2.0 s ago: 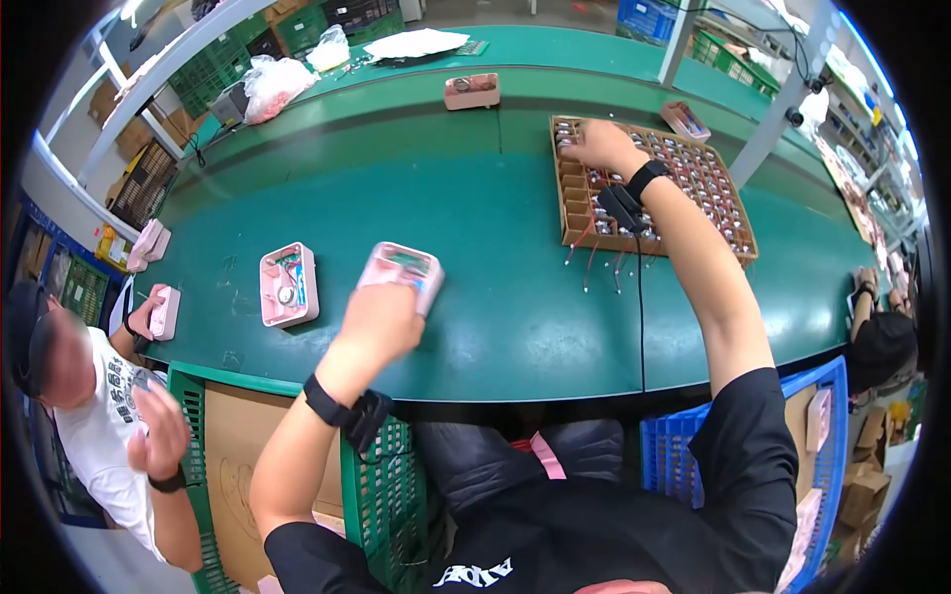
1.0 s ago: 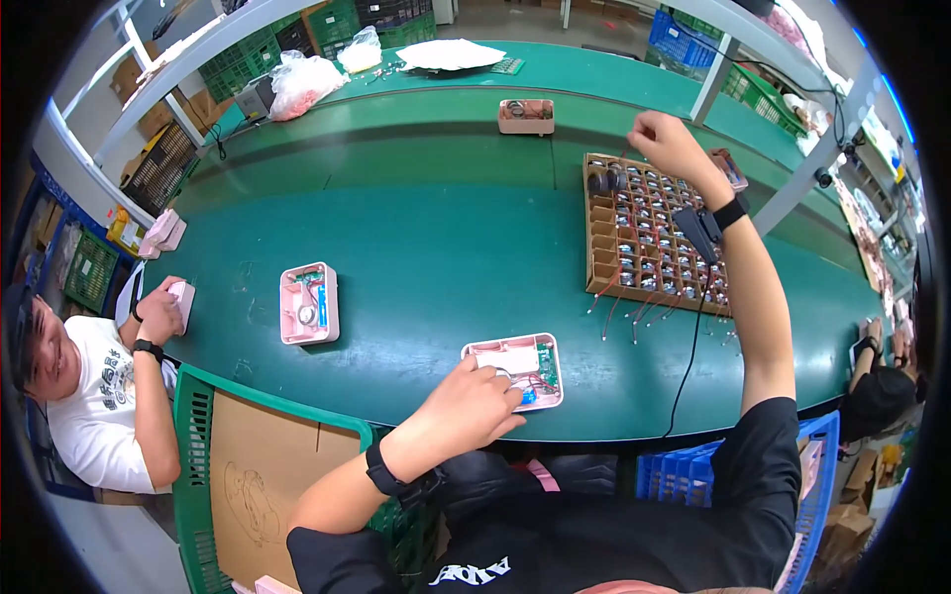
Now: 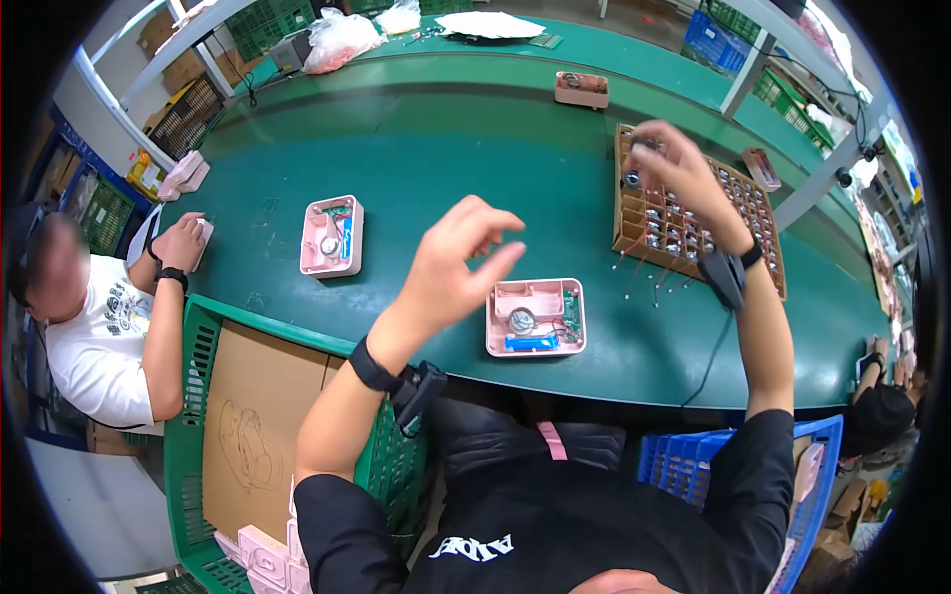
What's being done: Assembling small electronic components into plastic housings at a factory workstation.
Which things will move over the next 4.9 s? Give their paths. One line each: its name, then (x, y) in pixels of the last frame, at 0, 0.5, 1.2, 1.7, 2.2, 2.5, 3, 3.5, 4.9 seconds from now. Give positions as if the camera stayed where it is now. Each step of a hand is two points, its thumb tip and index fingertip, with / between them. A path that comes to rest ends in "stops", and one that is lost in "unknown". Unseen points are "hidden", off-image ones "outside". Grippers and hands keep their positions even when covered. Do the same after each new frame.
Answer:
pink plastic housing with battery and circuit board: (535, 318) (535, 318) (529, 320) (527, 323) (533, 323) (586, 340) stops
small round speaker with red wires: (646, 147) (569, 303) (506, 298) (509, 299) (516, 297) (577, 309) (573, 309) (576, 311) (578, 303)
left hand: (522, 259)/(518, 239) (552, 331)/(555, 313) (501, 307)/(497, 296) (501, 310)/(499, 297) (510, 305)/(507, 294) (568, 317)/(566, 305) (562, 320)/(562, 308) (564, 318)/(566, 306) (564, 317)/(572, 304)
right hand: (634, 153)/(628, 141) (552, 318)/(542, 305) (555, 365)/(561, 275) (539, 372)/(550, 276) (546, 367)/(557, 276) (598, 381)/(613, 295) stops

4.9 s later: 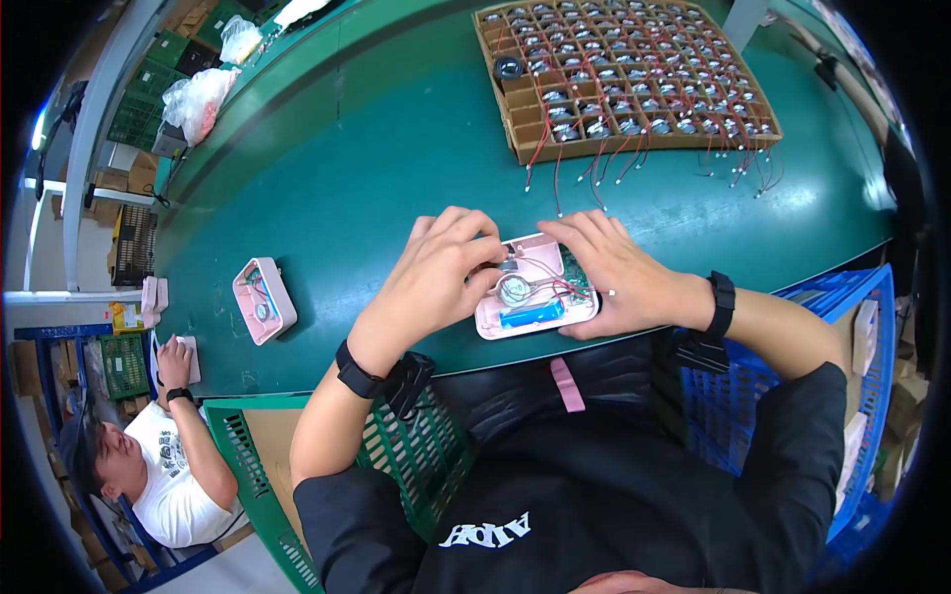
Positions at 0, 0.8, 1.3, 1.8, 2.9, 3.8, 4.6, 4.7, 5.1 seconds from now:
pink plastic housing with battery and circuit board: (536, 287) (530, 274) (521, 271) (523, 271) (522, 270) (519, 258) (511, 281) stops
left hand: (495, 279)/(497, 261) (562, 267)/(569, 250) (543, 261)/(548, 246) (538, 262)/(543, 250) (545, 254)/(542, 249) (542, 271)/(531, 265) (534, 279)/(523, 275) (529, 281)/(520, 275) (530, 276)/(532, 272)
right hand: (572, 324)/(545, 226) (572, 301)/(563, 243) (571, 305)/(555, 279) (569, 304)/(555, 281) (568, 305)/(555, 282) (560, 301)/(568, 291) stops

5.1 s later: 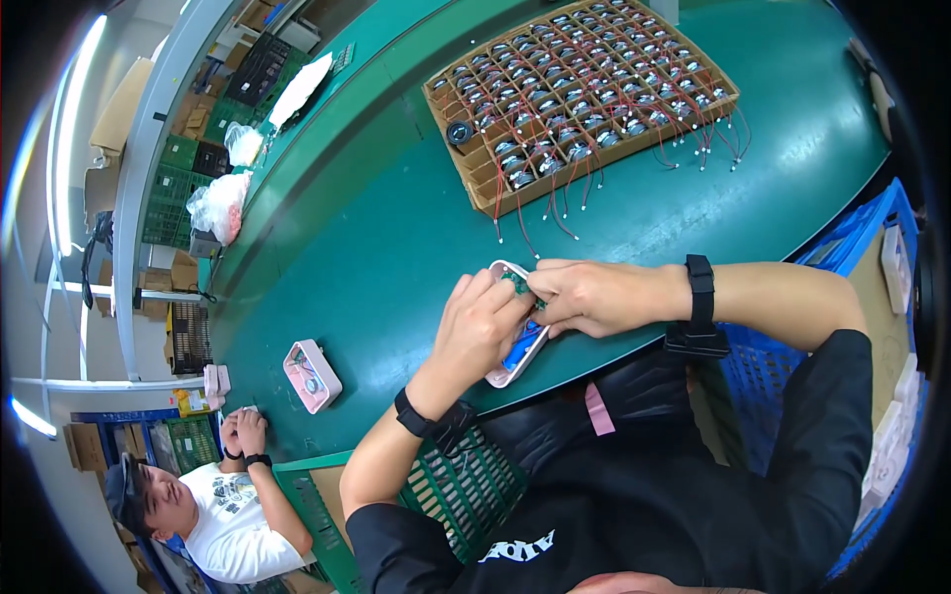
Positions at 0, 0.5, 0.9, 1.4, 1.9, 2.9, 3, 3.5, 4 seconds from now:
left hand: (521, 314)/(521, 311) (522, 315)/(520, 306) (521, 316)/(516, 311) (515, 318)/(514, 313) (518, 327)/(526, 304) (516, 297)/(503, 255) (524, 293)/(507, 250) (528, 300)/(505, 257) (516, 297)/(497, 262)
right hand: (555, 338)/(554, 325) (555, 340)/(555, 327) (553, 342)/(551, 327) (551, 341)/(553, 328) (555, 340)/(555, 327) (558, 340)/(541, 324) (558, 341)/(541, 325) (558, 343)/(537, 320) (559, 340)/(530, 300)

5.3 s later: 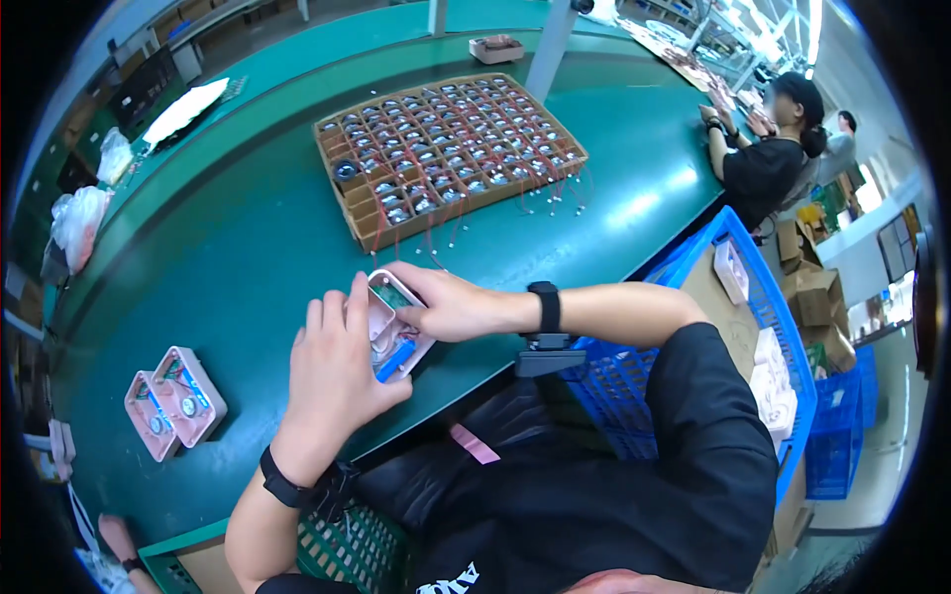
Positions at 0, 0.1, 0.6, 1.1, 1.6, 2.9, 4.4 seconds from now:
pink plastic housing with battery and circuit board: (388, 327) (368, 340) (246, 156) stops
pink plastic housing with battery and circuit board: (190, 395) (190, 395) (190, 395) (167, 406) (299, 355) (389, 333) (395, 330)
small round speaker with red wires: (345, 171) (345, 171) (345, 171) (347, 157) (402, 285) (364, 326) hidden
left hand: (386, 375)/(356, 279) (368, 381)/(335, 286) (272, 252)/(236, 227) (231, 364)/(207, 363) (346, 391)/(353, 372) (366, 340)/(354, 331) (421, 342)/(420, 331)
right hand: (397, 319)/(374, 281) (414, 333)/(398, 291) (434, 195)/(432, 180) (345, 170)/(349, 136) (407, 283)/(379, 273) (441, 390)/(389, 296) (454, 374)/(434, 350)

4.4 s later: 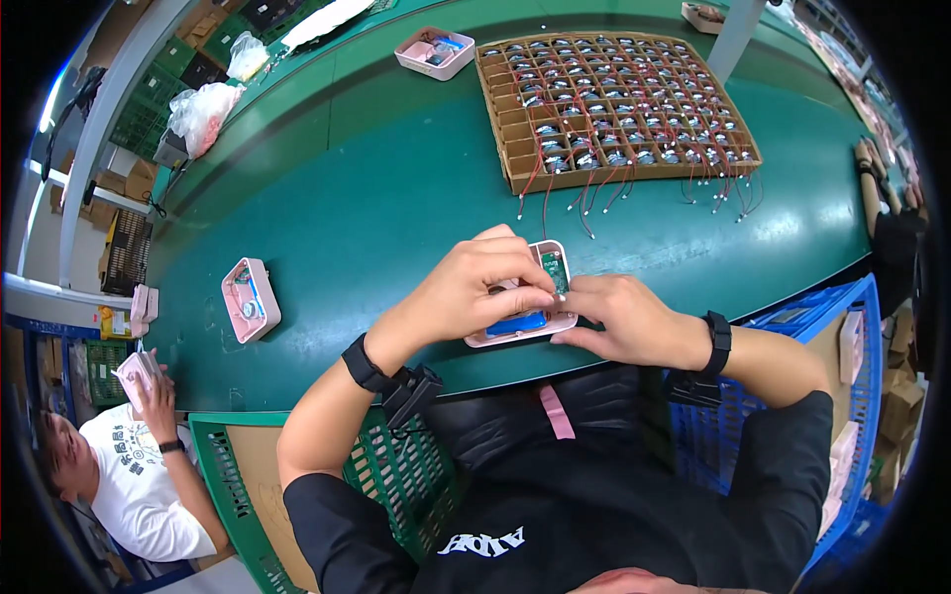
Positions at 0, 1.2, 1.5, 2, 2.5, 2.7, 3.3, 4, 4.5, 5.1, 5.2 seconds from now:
pink plastic housing with battery and circuit board: (520, 296) (522, 296) (519, 297) (520, 294) (520, 295) (521, 295) (513, 301) (499, 314) (499, 308) stops
left hand: (542, 304)/(545, 292) (531, 306)/(537, 293) (531, 291)/(536, 275) (539, 324)/(548, 310) (541, 304)/(544, 294) (535, 307)/(536, 297) (532, 310)/(537, 300) (517, 314)/(516, 305) (514, 307)/(516, 298) (504, 305)/(521, 292) (497, 301)/(518, 277)
right hand: (563, 345)/(553, 314) (558, 340)/(547, 309) (552, 341)/(540, 305) (556, 341)/(557, 325) (553, 343)/(553, 322) (555, 344)/(549, 321) (557, 351)/(544, 322) (537, 337)/(521, 242) stops

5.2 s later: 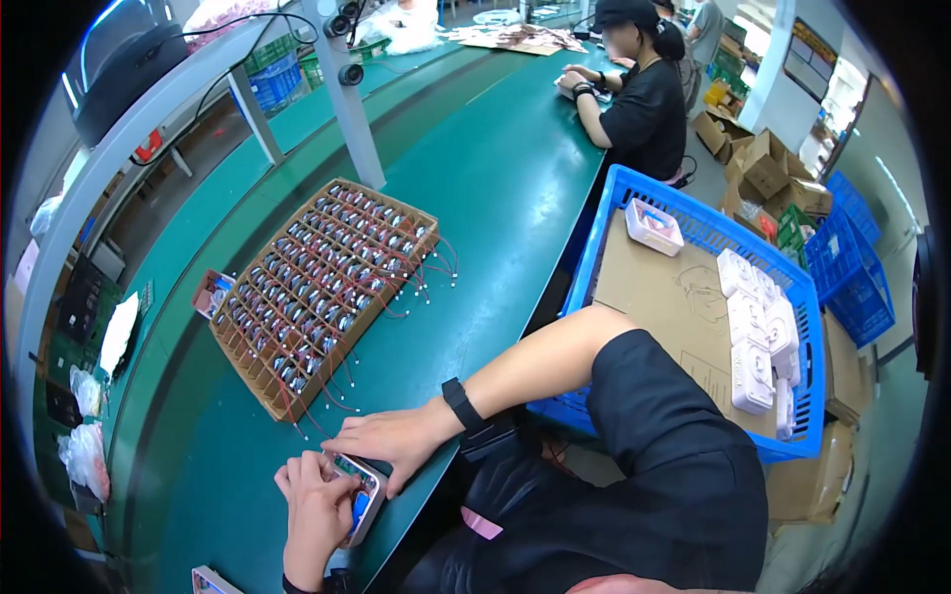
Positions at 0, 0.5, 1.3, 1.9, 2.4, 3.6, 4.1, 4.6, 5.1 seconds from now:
pink plastic housing with battery and circuit board: (349, 499) (294, 491) (179, 376) stops
pink plastic housing with battery and circuit board: (654, 226) (654, 226) (657, 226) (496, 280) (359, 492) (334, 509) (341, 501) (353, 491) (355, 491)
small round speaker with red wires: hidden hidden hidden hidden hidden (328, 483) (322, 503) (328, 491) (330, 486)
left hand: (346, 498)/(343, 473) (306, 518)/(260, 458) outside (370, 564)/(312, 508) (354, 498)/(323, 451) (340, 491)/(310, 482) (325, 508)/(308, 505) (329, 498)/(319, 495) (333, 497)/(324, 491)
right hand: (396, 494)/(323, 450) (376, 480)/(303, 440) (648, 229)/(657, 223) (511, 298)/(512, 282) (336, 486)/(346, 477) (328, 476)/(313, 456) (389, 492)/(305, 467) (405, 493)/(336, 448) (403, 495)/(337, 450)

